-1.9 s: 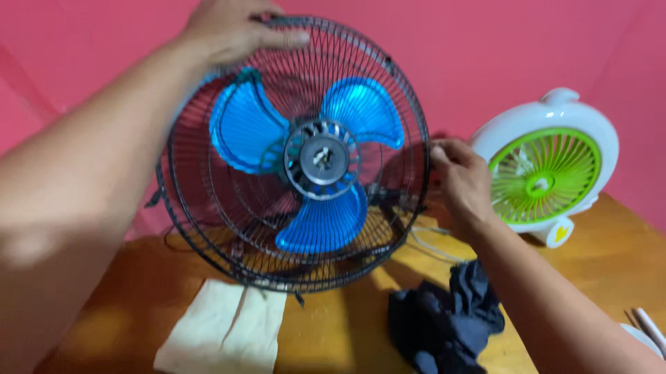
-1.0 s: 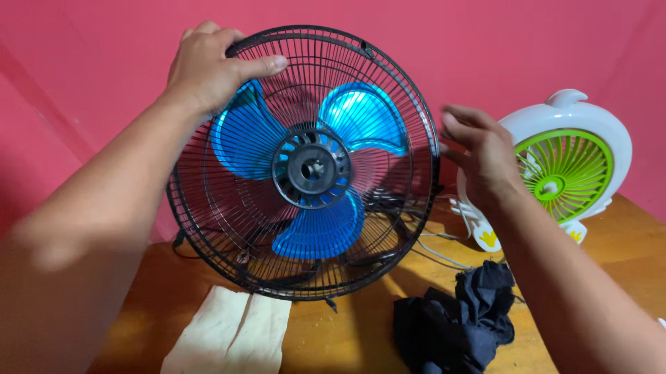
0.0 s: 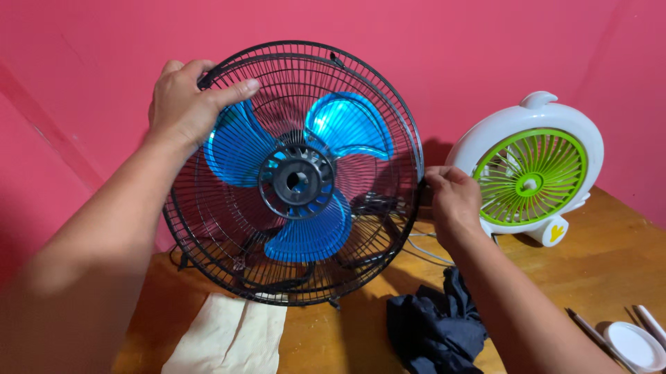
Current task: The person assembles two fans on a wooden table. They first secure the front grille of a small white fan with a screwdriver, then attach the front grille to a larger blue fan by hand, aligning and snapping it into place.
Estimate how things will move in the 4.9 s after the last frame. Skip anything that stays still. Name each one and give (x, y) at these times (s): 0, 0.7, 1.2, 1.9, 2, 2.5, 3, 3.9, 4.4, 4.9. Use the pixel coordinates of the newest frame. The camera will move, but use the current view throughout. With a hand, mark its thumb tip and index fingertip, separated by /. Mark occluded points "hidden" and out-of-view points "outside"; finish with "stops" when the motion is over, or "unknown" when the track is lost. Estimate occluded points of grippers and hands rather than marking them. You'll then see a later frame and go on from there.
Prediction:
black wire front grille: (296, 179) (288, 186) (297, 177) (301, 175) (304, 174) (310, 171) (303, 175) (301, 171) (303, 181) (303, 185)
left hand: (257, 93)/(211, 71) (189, 262)/(212, 256) (252, 300)/(265, 290) (184, 268)/(207, 245) (184, 267)/(207, 239) (184, 259)/(197, 229) (191, 255)/(234, 234) (319, 55)/(314, 46) (288, 66)/(266, 49) (288, 118)/(244, 41)
right hand: (428, 173)/(425, 174) (419, 215)/(409, 215) (420, 215)/(410, 221) (424, 206)/(422, 214) (425, 208)/(420, 215) (429, 205)/(419, 211) (425, 204)/(418, 212) (435, 175)/(416, 184) (443, 129)/(429, 142) (384, 118)/(371, 160)

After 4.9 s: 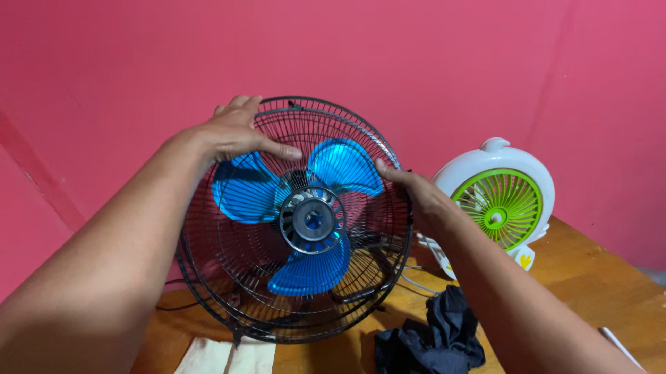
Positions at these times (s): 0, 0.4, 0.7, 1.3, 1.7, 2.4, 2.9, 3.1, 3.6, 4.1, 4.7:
black wire front grille: (306, 220) (317, 218) (312, 219) (315, 211) (314, 212) (318, 208) (329, 215) (324, 215) (318, 208) (325, 212) (328, 206)
left hand: (293, 161)/(252, 96) (277, 161)/(231, 113) (261, 169)/(207, 137) (253, 167)/(199, 140) (254, 166)/(213, 136) (153, 108)/(197, 130) (213, 142)/(241, 170) (203, 140)/(229, 164) (171, 151)/(228, 171) (170, 189)/(234, 200) (175, 184)/(240, 186)
right hand: (377, 161)/(366, 196) (371, 151)/(387, 143) (416, 185)/(403, 202) (433, 228)/(420, 234) (387, 229)/(398, 225) (456, 204)/(410, 215) (421, 212)/(376, 226) (412, 206)/(374, 223) (435, 220)/(402, 231) (392, 248)/(368, 270) (407, 246)/(373, 248)

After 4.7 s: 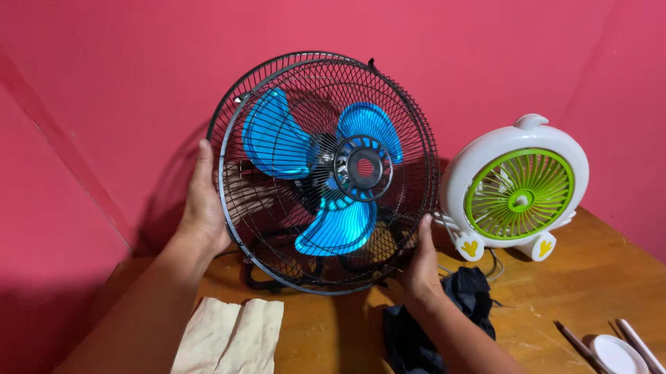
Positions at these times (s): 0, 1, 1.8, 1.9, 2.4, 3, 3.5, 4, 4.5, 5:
black wire front grille: (349, 172) (342, 180) (335, 178) (333, 174) (334, 172) (336, 176) (340, 173) (336, 175) (339, 184) (352, 176)
left hand: (198, 138)/(261, 147) (211, 121)/(260, 132) (211, 124)/(253, 135) (206, 123)/(253, 135) (206, 127)/(251, 136) (207, 130)/(249, 139) (208, 127)/(254, 134) (195, 186)/(225, 190) (213, 232)/(212, 224) (198, 132)/(246, 151)
right hand: (426, 218)/(389, 219) (408, 69)/(384, 95) (479, 172)/(444, 178) (472, 191)/(425, 192) (473, 152)/(411, 157) (438, 155)/(407, 159) (444, 156)/(406, 163) (446, 211)/(418, 213) (391, 263)/(380, 265) (378, 278)/(361, 275)

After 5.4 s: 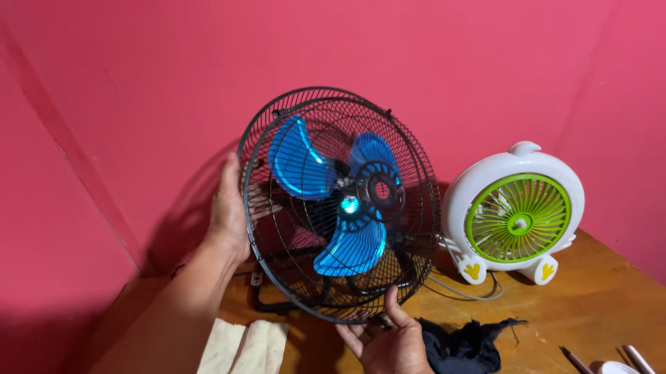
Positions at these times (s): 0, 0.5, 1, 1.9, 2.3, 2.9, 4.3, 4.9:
black wire front grille: (354, 202) (372, 195) (363, 190) (365, 183) (350, 206) (351, 199) (355, 198) (357, 188)
large black fan with blue blades: (333, 193) (347, 188) (337, 188) (342, 183) (341, 186) (344, 181) (339, 182) (339, 177)
left hand: (227, 154)/(268, 156) (262, 150)/(286, 161) (261, 174)/(281, 179) (241, 137)/(252, 144) (229, 138)/(242, 136) (343, 93)/(302, 69) (266, 93)/(276, 93) (254, 101)/(264, 102)
right hand: (394, 286)/(364, 289) (415, 277)/(352, 279) (425, 256)/(366, 278) (444, 109)/(435, 138) (457, 159)/(461, 178) (449, 97)/(436, 104) (294, 89)/(329, 86) (410, 73)/(413, 90)

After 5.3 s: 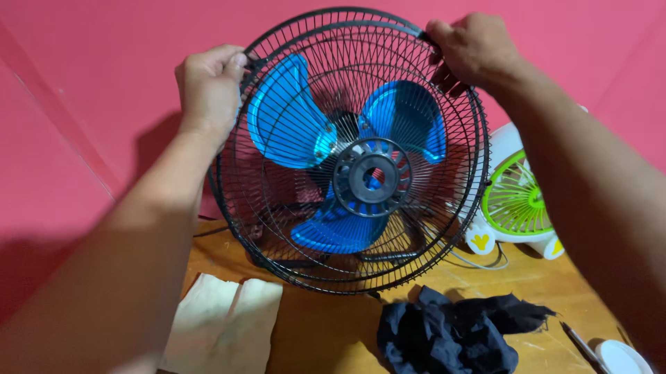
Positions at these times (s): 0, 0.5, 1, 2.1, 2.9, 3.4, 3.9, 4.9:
black wire front grille: (363, 169) (358, 182) (358, 188) (354, 197) (356, 194) (367, 185) (376, 178) (378, 182)
left hand: (244, 54)/(251, 54) (239, 54)/(246, 61) (250, 52)/(250, 61) (323, 11)/(304, 9) (218, 98)/(242, 143) (246, 37)/(223, 15) (296, 22)/(261, 45) (358, 5)/outside
right hand: (432, 23)/(435, 59) (456, 42)/(456, 49) (470, 63)/(464, 80) (482, 91)/(483, 99) (476, 100)/(462, 116) (448, 56)/(437, 76) (432, 34)/(427, 52) (427, 45)/(434, 54)

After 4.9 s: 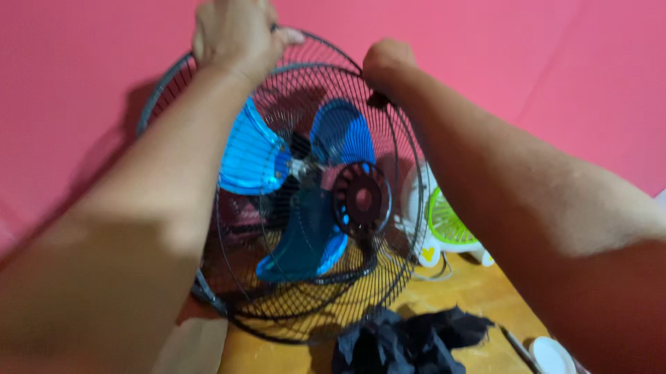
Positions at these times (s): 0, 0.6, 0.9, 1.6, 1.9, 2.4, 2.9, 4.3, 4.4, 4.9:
black wire front grille: (338, 202) (347, 211) (342, 212) (327, 207) (327, 217) (304, 236) (304, 228) (275, 225) (279, 224) (289, 225)
left hand: (300, 37)/(266, 30) (289, 36)/(259, 30) (293, 43)/(258, 39) (203, 26)/(200, 48) (145, 163)/(172, 164) (142, 252)/(179, 258) (154, 190)/(126, 175) (427, 173)/(413, 171) (436, 166)/(426, 161) (189, 108)/(174, 94)
right hand: (374, 70)/(380, 78) (379, 86)/(391, 91) (381, 88)/(391, 94) (395, 72)/(389, 99) (420, 121)/(410, 152) (422, 180)/(411, 201) (409, 114)/(401, 137) (395, 100)/(407, 118) (408, 97)/(408, 119) (423, 156)/(415, 173)

